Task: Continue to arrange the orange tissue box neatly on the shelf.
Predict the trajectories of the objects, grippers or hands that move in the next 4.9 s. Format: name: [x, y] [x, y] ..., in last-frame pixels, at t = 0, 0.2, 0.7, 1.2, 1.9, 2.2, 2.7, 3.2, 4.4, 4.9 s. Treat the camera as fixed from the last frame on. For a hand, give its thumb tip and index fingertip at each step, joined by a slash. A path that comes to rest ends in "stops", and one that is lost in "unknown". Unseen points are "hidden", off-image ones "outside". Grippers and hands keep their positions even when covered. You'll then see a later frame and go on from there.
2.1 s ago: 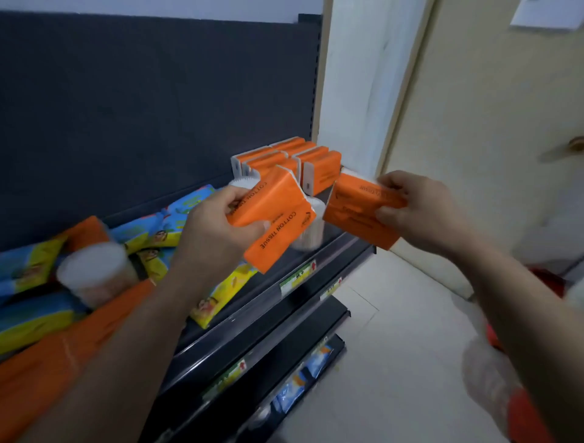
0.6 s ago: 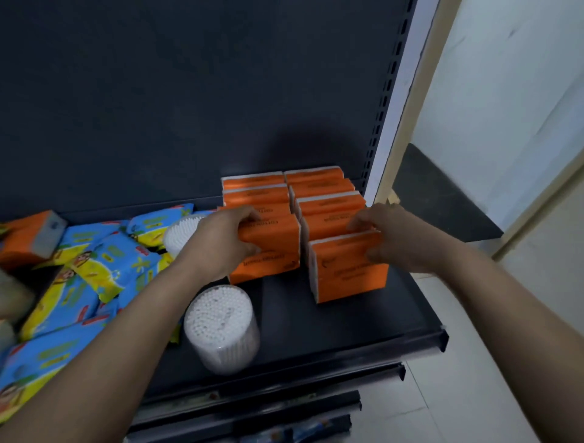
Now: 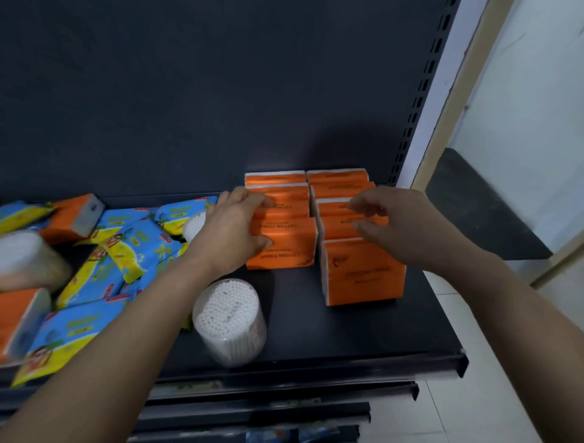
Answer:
orange tissue pack: outside outside outside outside outside outside outside outside [276, 287] [287, 265]
orange tissue pack: [18, 324] [18, 324] [18, 324] [18, 324] outside outside outside [110, 312] [367, 309] [367, 290]
left hand: [270, 240]/[270, 201] [232, 227]/[232, 205] [13, 301]/[20, 282] outside outside outside outside outside [261, 281]/[264, 252] [259, 263]/[261, 235]
right hand: [350, 218]/[342, 198] [302, 221]/[297, 200] [102, 264]/[104, 233] outside outside outside outside [118, 324]/[115, 264] [388, 304]/[367, 282] [381, 278]/[371, 254]

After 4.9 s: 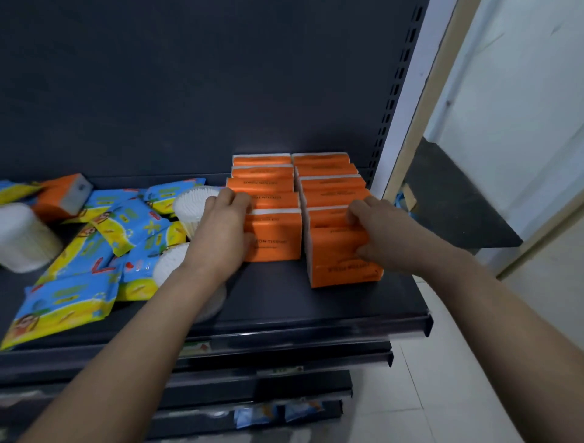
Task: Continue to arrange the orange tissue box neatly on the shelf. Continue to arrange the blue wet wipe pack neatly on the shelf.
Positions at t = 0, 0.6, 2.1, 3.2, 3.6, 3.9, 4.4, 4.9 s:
orange tissue pack: [272, 236] [261, 238] [226, 234] [226, 234] hidden hidden hidden hidden
orange tissue pack: [344, 256] [333, 264] [223, 264] [223, 264] hidden hidden hidden hidden
blue and yellow wet wipe pack: [64, 306] [64, 306] [27, 268] outside outside outside hidden outside
blue and yellow wet wipe pack: hidden hidden [154, 247] [59, 210] outside outside outside outside
left hand: [245, 235]/[247, 209] [233, 241]/[231, 208] [31, 269]/[7, 262] outside outside outside unknown
right hand: [357, 247]/[349, 226] [313, 251]/[300, 211] [129, 252]/[150, 246] [89, 213]/[97, 171] outside outside outside outside

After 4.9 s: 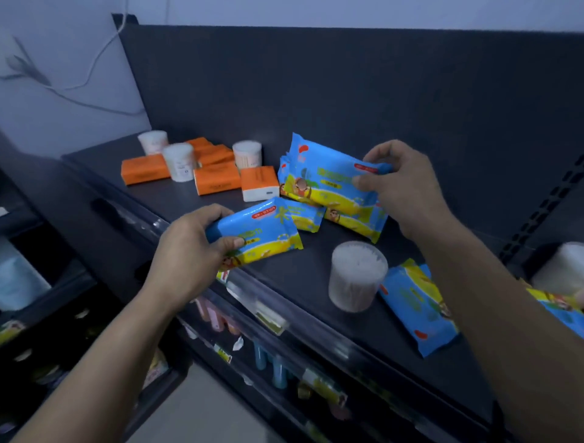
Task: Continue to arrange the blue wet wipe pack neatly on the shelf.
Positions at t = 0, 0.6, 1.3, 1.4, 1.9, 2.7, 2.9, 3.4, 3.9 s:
blue and yellow wet wipe pack: [255, 234] [300, 232] [302, 243] [299, 235] [310, 210] [316, 210] [314, 209] [288, 198] [288, 198]
blue and yellow wet wipe pack: [332, 178] [343, 200] [347, 215] [344, 213] [338, 208] [337, 209] [335, 208] [327, 235] [327, 235]
blue and yellow wet wipe pack: [303, 215] [303, 205] [303, 195] [301, 190] [301, 175] [299, 173] [303, 175] [283, 164] hidden
left hand: [243, 238]/[242, 228] [288, 211]/[293, 197] [288, 218]/[290, 202] [285, 213]/[287, 195] [289, 190]/[304, 169] [285, 195]/[301, 170] [283, 199]/[299, 170] [309, 196]/[319, 182] [379, 231]/[392, 227]
right hand: [350, 178]/[366, 163] [365, 205]/[371, 191] [362, 220]/[363, 206] [361, 218]/[362, 205] [366, 208]/[364, 197] [362, 208]/[372, 190] [365, 201]/[373, 184] [380, 204]/[387, 194] [427, 294]/[452, 280]

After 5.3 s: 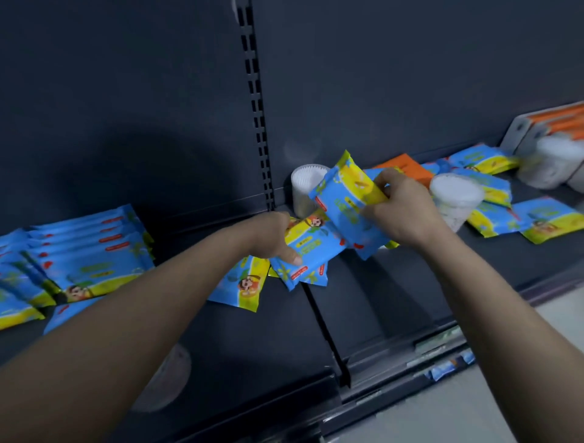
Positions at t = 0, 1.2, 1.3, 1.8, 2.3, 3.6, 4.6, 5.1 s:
blue and yellow wet wipe pack: [68, 313] [68, 313] [68, 313] [68, 313] [68, 313] [68, 313] [62, 270] [39, 275]
blue and yellow wet wipe pack: [308, 248] outside outside outside outside outside outside outside
blue and yellow wet wipe pack: [354, 205] [61, 253] [60, 258] [44, 290] [50, 310] [99, 335] [89, 290] [75, 296]
left hand: [302, 263]/[288, 234] outside outside outside outside outside outside outside
right hand: [365, 208]/[369, 193] [106, 229]/[92, 193] [104, 235]/[97, 204] [54, 280]/[75, 252] [86, 277]/[52, 239] [72, 350]/[93, 294] [91, 274]/[77, 246] [54, 275]/[52, 242]

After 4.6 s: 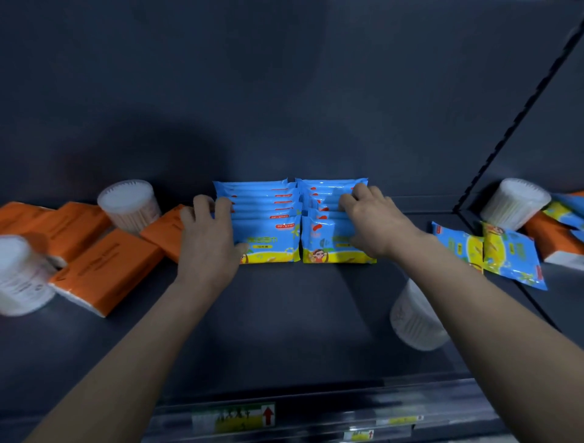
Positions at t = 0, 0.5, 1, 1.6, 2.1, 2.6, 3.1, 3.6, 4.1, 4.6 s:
blue and yellow wet wipe pack: [458, 246] [458, 246] [458, 246] [495, 259] [472, 257] [518, 218] [406, 203] [274, 262] [267, 252] [271, 250]
blue and yellow wet wipe pack: [513, 255] [513, 255] [509, 255] [504, 256] [496, 253] [520, 259] [460, 187] [349, 244] [340, 254] [342, 250]
left hand: [240, 249]/[225, 213] [246, 246]/[229, 206] [380, 234]/[384, 227] [495, 255]/[472, 238] [479, 267]/[436, 243] [495, 224]/[485, 210] [390, 223]/[376, 204] [251, 274]/[252, 254] [244, 257]/[243, 235] [243, 260]/[234, 228]
right hand: [358, 228]/[342, 203] [348, 221]/[340, 195] [451, 234]/[450, 222] [522, 253]/[533, 250] [500, 262]/[532, 237] [549, 254]/[549, 246] [497, 188]/[477, 169] [375, 230]/[351, 218] [365, 239]/[345, 228] [363, 232]/[348, 210]

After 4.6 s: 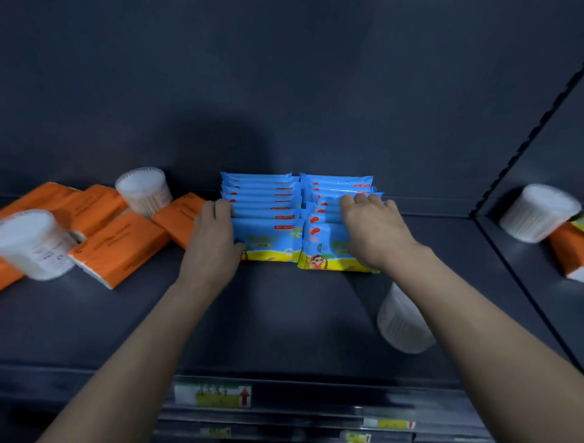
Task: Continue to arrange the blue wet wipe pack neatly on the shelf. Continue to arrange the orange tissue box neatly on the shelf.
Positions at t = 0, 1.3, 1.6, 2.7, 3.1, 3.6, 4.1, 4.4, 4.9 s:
orange tissue pack: [120, 248] [120, 248] [120, 249] [24, 260] [138, 278] outside outside outside outside
orange tissue pack: [181, 218] [184, 223] [197, 223] [161, 218] [269, 239] outside outside outside outside
left hand: [240, 248]/[232, 217] [102, 236]/[84, 227] [115, 250]/[97, 241] [24, 257]/[1, 228] [138, 275]/[129, 245] outside outside outside outside
right hand: [358, 230]/[347, 207] [165, 222]/[175, 200] [180, 235]/[198, 197] [148, 218]/[154, 197] [248, 247]/[279, 211] outside outside outside outside

